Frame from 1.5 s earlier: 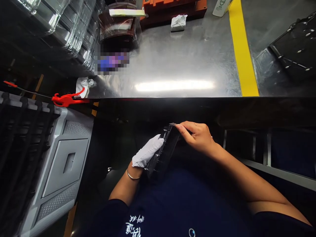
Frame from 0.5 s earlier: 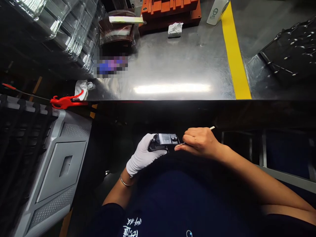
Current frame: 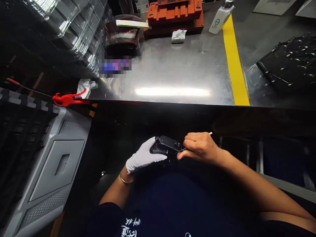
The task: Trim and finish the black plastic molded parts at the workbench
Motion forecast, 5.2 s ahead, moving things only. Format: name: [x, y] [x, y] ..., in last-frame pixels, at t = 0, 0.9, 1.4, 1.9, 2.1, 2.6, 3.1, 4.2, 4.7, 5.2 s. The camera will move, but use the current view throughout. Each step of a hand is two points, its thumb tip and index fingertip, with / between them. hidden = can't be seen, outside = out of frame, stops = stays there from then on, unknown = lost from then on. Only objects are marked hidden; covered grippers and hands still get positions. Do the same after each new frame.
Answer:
black plastic molded part: [166, 147] [165, 143] [168, 147] [168, 151] [166, 151] [167, 155] [166, 154] [157, 134] [157, 138] [159, 139]
slim metal trimming knife: [196, 142] [186, 144] [199, 139] [189, 151] [183, 146] [183, 152] [182, 150] hidden [174, 131] [177, 134]
left hand: [167, 158]/[164, 143] [168, 151]/[163, 139] [166, 154]/[162, 143] [166, 155]/[166, 146] [165, 155]/[167, 139] [166, 157]/[170, 143] [166, 154]/[171, 142] [157, 133]/[159, 130] [156, 135]/[161, 132] [159, 137]/[163, 134]
right hand: [177, 157]/[191, 151] [180, 149]/[184, 147] [181, 139]/[184, 144] [182, 155]/[198, 157] [180, 162]/[185, 150] [178, 166]/[187, 155] [178, 161]/[186, 153] [173, 136]/[171, 138] [176, 135]/[170, 132] [175, 138]/[174, 137]

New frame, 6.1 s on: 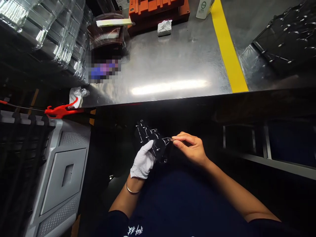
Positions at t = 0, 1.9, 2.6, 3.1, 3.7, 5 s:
black plastic molded part: [154, 140] [168, 143] [155, 139] [152, 143] [156, 144] [161, 147]
slim metal trimming knife: [172, 138] [202, 134] [188, 132] [177, 131] [179, 150] [193, 130]
left hand: [154, 143]/[156, 141] [162, 148]/[167, 160] [158, 140]/[160, 136] [153, 151]/[154, 142] [159, 150]/[160, 147] [157, 145]/[160, 137]
right hand: [173, 140]/[172, 139] [184, 142]/[180, 128] [173, 132]/[175, 136] [178, 135]/[176, 138] [172, 158]/[185, 154] [176, 137]/[181, 138]

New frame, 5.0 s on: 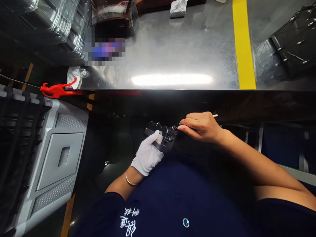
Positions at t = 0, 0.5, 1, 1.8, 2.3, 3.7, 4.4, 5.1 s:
black plastic molded part: [162, 136] [165, 138] [150, 128] [156, 127] [154, 129] [154, 128] [147, 129] [148, 129]
slim metal trimming knife: [197, 121] [196, 128] [187, 127] [174, 126] [176, 127] [175, 123] [175, 133] [184, 118]
left hand: [158, 134]/[162, 126] [161, 136]/[169, 132] [147, 129]/[151, 119] [153, 129]/[155, 120] [157, 130]/[159, 126] [158, 129]/[160, 127] [158, 135]/[154, 128] [159, 131]/[158, 127]
right hand: [179, 127]/[183, 129] [182, 136]/[199, 137] [179, 120]/[173, 124] [178, 123]/[172, 127] [177, 129]/[173, 134] [174, 124]/[171, 131] [176, 134]/[185, 145] [182, 123]/[181, 120]

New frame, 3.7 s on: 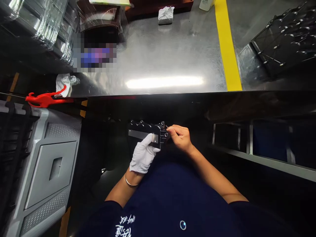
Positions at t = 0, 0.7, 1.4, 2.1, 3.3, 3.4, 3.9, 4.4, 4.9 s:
black plastic molded part: [148, 134] [141, 135] [142, 135] [140, 132] [147, 133] [149, 134] [150, 134] [164, 136] [160, 156]
slim metal trimming knife: [168, 128] [169, 138] [177, 122] [185, 137] [191, 134] [191, 134] [182, 140] [180, 140] [167, 139]
left hand: [152, 135]/[154, 132] [152, 140]/[148, 133] [153, 137]/[152, 133] [154, 137]/[154, 133] [153, 135]/[156, 130] [154, 135]/[158, 131] [154, 135]/[158, 132] [157, 141]/[159, 138] [161, 143]/[164, 144]
right hand: [167, 129]/[165, 135] [170, 139]/[179, 149] [174, 127]/[174, 123] [168, 140]/[171, 146] [173, 150]/[182, 151] [173, 147]/[180, 148] [175, 151]/[176, 145] [165, 144]/[163, 127] [168, 140]/[159, 136]

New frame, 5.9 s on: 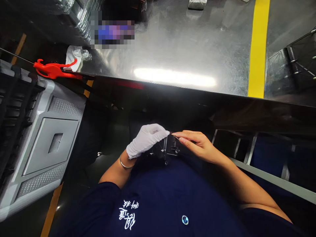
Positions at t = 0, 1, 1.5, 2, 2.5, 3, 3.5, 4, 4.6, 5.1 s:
black plastic molded part: [166, 147] [171, 152] [169, 143] [170, 144] [168, 144] [169, 148] [169, 143] [167, 139] [169, 137] [165, 138]
slim metal trimming knife: [177, 138] [185, 127] [178, 134] [177, 137] [178, 139] [179, 145] [181, 144] [180, 134] [181, 141] [196, 132]
left hand: [170, 131]/[166, 136] [174, 138]/[170, 141] [167, 128]/[165, 132] [168, 128]/[164, 133] [167, 128]/[162, 133] [170, 132]/[164, 136] [170, 128]/[164, 133] [166, 122]/[163, 130] [168, 120]/[164, 129] [165, 119]/[162, 129]
right hand: [180, 139]/[170, 136] [179, 128]/[180, 133] [181, 134]/[176, 139] [179, 138]/[179, 144] [183, 138]/[180, 145] [183, 146]/[190, 157] [175, 150]/[186, 151] [175, 141]/[182, 142] [181, 144]/[186, 149] [182, 131]/[178, 129]

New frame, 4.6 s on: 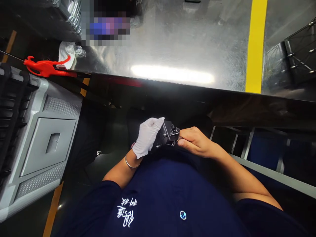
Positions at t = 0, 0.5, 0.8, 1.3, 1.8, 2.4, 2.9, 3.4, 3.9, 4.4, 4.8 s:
black plastic molded part: [166, 134] [163, 136] [163, 135] [164, 135] [163, 136] [166, 134] [169, 136] [168, 132] [162, 124] [162, 47] [143, 32]
slim metal trimming knife: [179, 138] [194, 129] [191, 132] [195, 130] [193, 131] [180, 130] [181, 141] [180, 136] hidden hidden hidden
right hand: [178, 141]/[183, 146] [180, 127]/[176, 126] [177, 130]/[174, 132] [181, 128]/[178, 127] [179, 129]/[177, 130] [179, 132]/[176, 136] [182, 142]/[186, 152] [173, 144]/[182, 145] [164, 138]/[163, 129] [161, 45]/[167, 34] [166, 33]/[168, 18]

